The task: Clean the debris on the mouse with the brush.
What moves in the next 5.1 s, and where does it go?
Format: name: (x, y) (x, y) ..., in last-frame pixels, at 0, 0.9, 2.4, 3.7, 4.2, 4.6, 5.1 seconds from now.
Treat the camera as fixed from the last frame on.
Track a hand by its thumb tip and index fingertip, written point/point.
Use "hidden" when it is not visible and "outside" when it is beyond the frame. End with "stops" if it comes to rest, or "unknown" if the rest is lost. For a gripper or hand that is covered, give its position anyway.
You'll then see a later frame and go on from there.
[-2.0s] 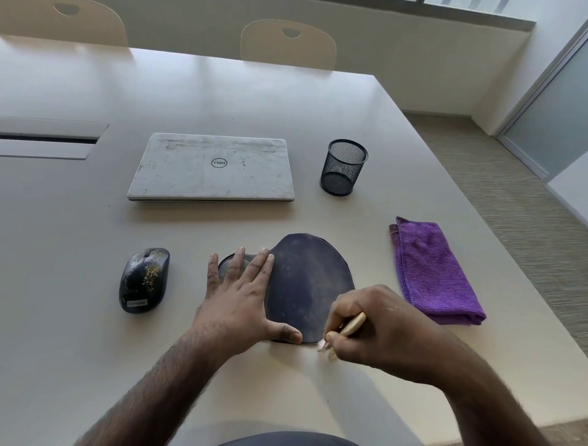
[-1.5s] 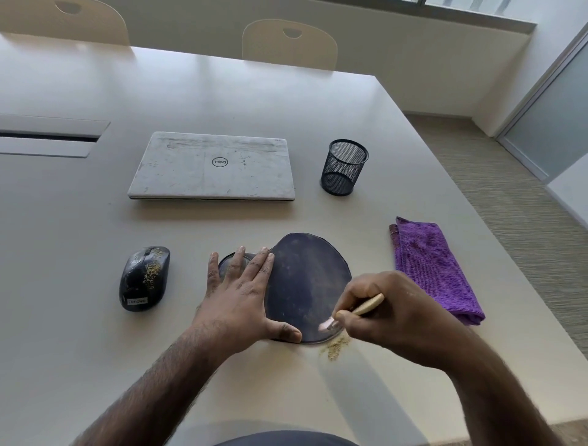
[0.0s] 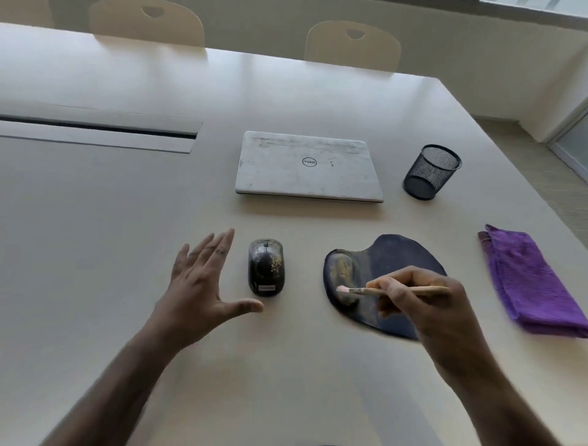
small wooden-handled brush: (390, 292) (339, 317) (300, 224) (291, 223) (298, 229) (300, 234) (295, 239)
left hand: (265, 304)/(232, 227) (269, 302)/(252, 220) (277, 306)/(259, 213) (277, 306)/(259, 214) (278, 306)/(261, 215) stops
right hand: (387, 283)/(376, 291) (335, 307)/(321, 310) (289, 217)/(293, 229) (278, 218)/(283, 233) (286, 223)/(288, 237) (290, 226)/(292, 241) (286, 228)/(288, 245)

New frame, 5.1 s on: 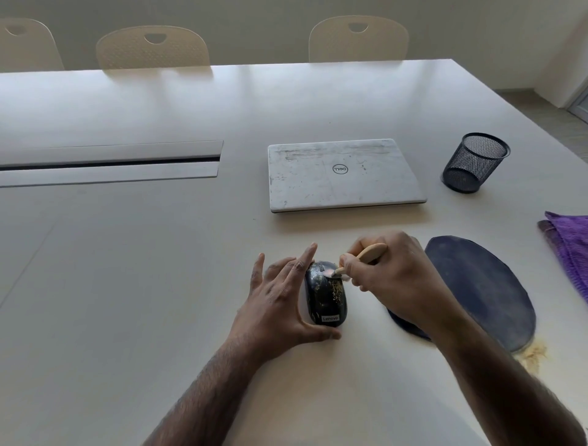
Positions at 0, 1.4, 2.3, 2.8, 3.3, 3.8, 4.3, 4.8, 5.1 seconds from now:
small wooden-handled brush: (356, 261) (360, 284) (380, 311) (377, 311) (383, 335) (382, 324) (374, 303) (381, 287) (374, 279)
right hand: (344, 249)/(350, 268) (345, 270)/(354, 290) (366, 300)/(365, 309) (366, 301)/(363, 308) (369, 332)/(366, 335) (368, 324)/(367, 326) (365, 293)/(364, 304) (367, 278)/(367, 294) (364, 265)/(365, 284)

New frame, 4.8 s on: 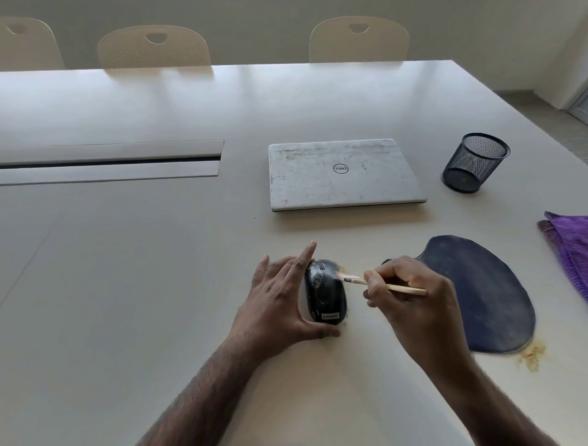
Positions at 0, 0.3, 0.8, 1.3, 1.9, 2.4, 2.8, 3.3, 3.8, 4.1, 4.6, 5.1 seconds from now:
small wooden-handled brush: (381, 285) (374, 278) (376, 278) (361, 269) (351, 250) (355, 258) (369, 273) (373, 304) (384, 333) (416, 354) (398, 344) (519, 399)
left hand: (343, 330)/(310, 237) (343, 331)/(310, 237) (343, 331)/(310, 237) (344, 331)/(310, 238) (345, 332)/(311, 237) (345, 331)/(311, 237) (342, 331)/(310, 239) (342, 332)/(310, 240) (344, 332)/(314, 241) (340, 319)/(304, 245) (342, 348)/(320, 282) (485, 380)/(439, 297)
right hand: (367, 276)/(367, 292) (364, 263)/(365, 282) (366, 264)/(369, 282) (350, 254)/(357, 273) (338, 238)/(343, 255) (346, 245)/(352, 264) (356, 259)/(362, 277) (365, 297)/(363, 306) (387, 329)/(385, 337) (427, 354)/(417, 352) (418, 361)/(414, 350) (561, 434)/(548, 423)

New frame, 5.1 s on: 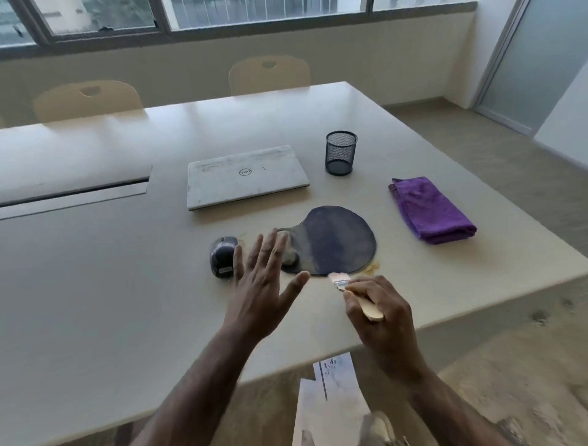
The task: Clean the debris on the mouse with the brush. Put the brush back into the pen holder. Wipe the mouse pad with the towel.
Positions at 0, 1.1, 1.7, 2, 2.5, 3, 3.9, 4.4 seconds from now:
small wooden-handled brush: (356, 296) (362, 111) (348, 143) stops
purple towel: (432, 211) (432, 211) (432, 211) (432, 211) (430, 213) (386, 205) (311, 239) (311, 237)
left hand: (303, 273)/(283, 233) (341, 194)/(330, 183) (340, 197)/(328, 182) (344, 194)/(321, 181) (316, 242)/(286, 221) (303, 248)/(265, 232) (309, 250)/(262, 235) (312, 254)/(261, 236)
right hand: (352, 295)/(348, 292) (369, 106)/(372, 108) (357, 120)/(358, 117) (395, 170)/(404, 158) (397, 198)/(414, 177) (377, 180)/(369, 168) (293, 234)/(279, 233) (292, 229)/(280, 231)

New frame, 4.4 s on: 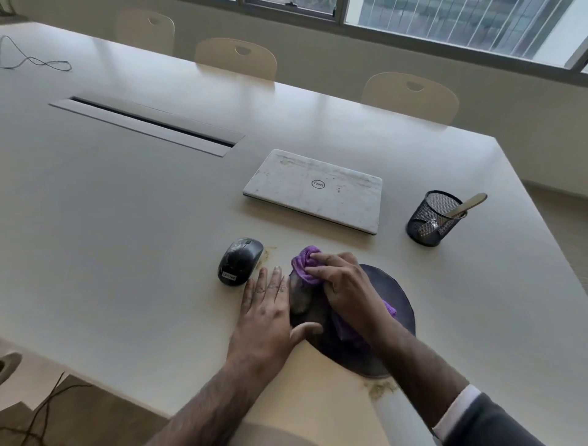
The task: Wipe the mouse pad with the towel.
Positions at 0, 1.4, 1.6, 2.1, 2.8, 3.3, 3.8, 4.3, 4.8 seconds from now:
purple towel: (340, 296) (336, 312) (340, 291) (334, 298) (361, 316) (365, 323) (363, 330) (344, 314) (338, 313)
left hand: (323, 321)/(283, 265) (325, 326)/(287, 265) (327, 326)/(284, 266) (329, 330)/(286, 265) stops
right hand: (321, 277)/(309, 270) (306, 301)/(293, 302) (327, 272)/(311, 272) (310, 282)/(296, 279) (338, 292)/(324, 287) (337, 308)/(328, 304) (328, 311)/(321, 313) (319, 288)/(302, 278) (308, 286)/(293, 287)

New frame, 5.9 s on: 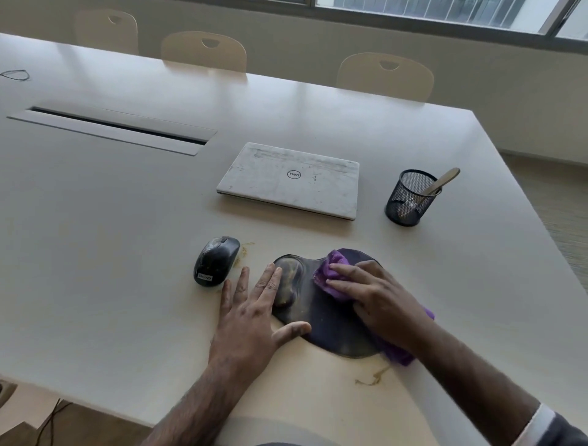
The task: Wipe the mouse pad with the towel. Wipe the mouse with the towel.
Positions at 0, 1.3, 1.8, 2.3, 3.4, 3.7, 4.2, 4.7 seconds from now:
purple towel: (372, 306) (353, 321) (368, 307) (381, 288) (225, 279) (227, 278) (212, 285) (213, 284)
left hand: (309, 321)/(276, 259) (310, 323)/(275, 261) (310, 322)/(278, 263) (310, 324)/(278, 261) (194, 293)/(200, 212) (205, 285)/(200, 207) (207, 279)/(196, 201) (209, 281)/(197, 202)
right hand: (363, 295)/(337, 280) (338, 315)/(311, 311) (339, 298)/(329, 273) (357, 268)/(353, 253) (214, 234)/(230, 217) (202, 238)/(219, 231) (185, 246)/(200, 243) (193, 247)/(205, 239)

